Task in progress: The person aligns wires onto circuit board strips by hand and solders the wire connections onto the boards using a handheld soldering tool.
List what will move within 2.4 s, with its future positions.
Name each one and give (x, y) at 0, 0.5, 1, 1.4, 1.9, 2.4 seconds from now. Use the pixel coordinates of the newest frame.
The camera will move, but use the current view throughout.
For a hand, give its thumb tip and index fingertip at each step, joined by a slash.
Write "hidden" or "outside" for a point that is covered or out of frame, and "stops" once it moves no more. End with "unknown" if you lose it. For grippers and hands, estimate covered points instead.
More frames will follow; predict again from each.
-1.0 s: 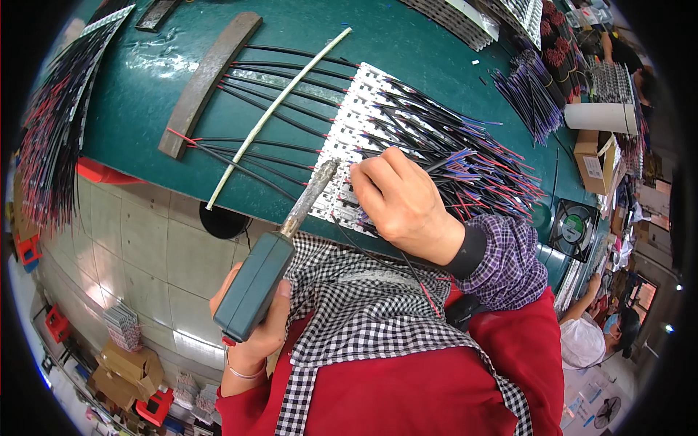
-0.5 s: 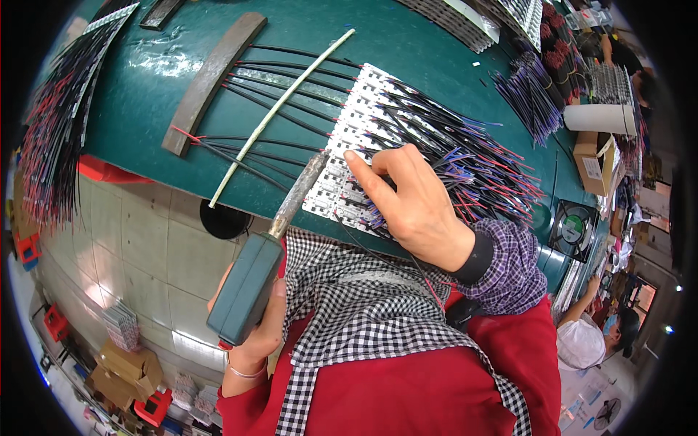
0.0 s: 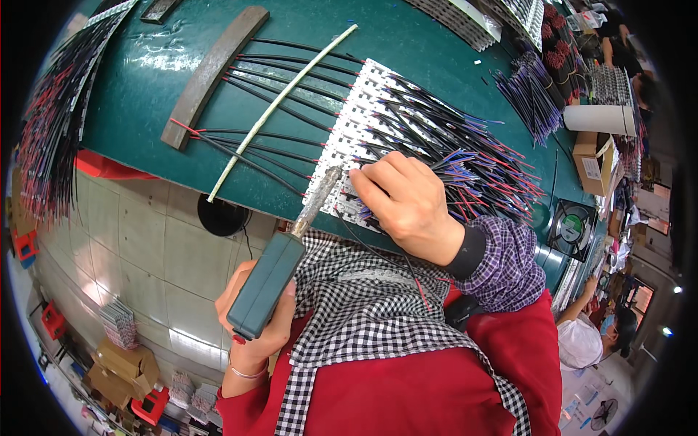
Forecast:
dark green soldering gun: (277, 265) (285, 260) (275, 266) (289, 265) (266, 272) (263, 264)
right hand: (369, 198)/(362, 178) (368, 198)/(361, 175) (369, 194)/(364, 173) (368, 197)/(361, 173) (369, 197)/(361, 171) (377, 189)/(352, 151)

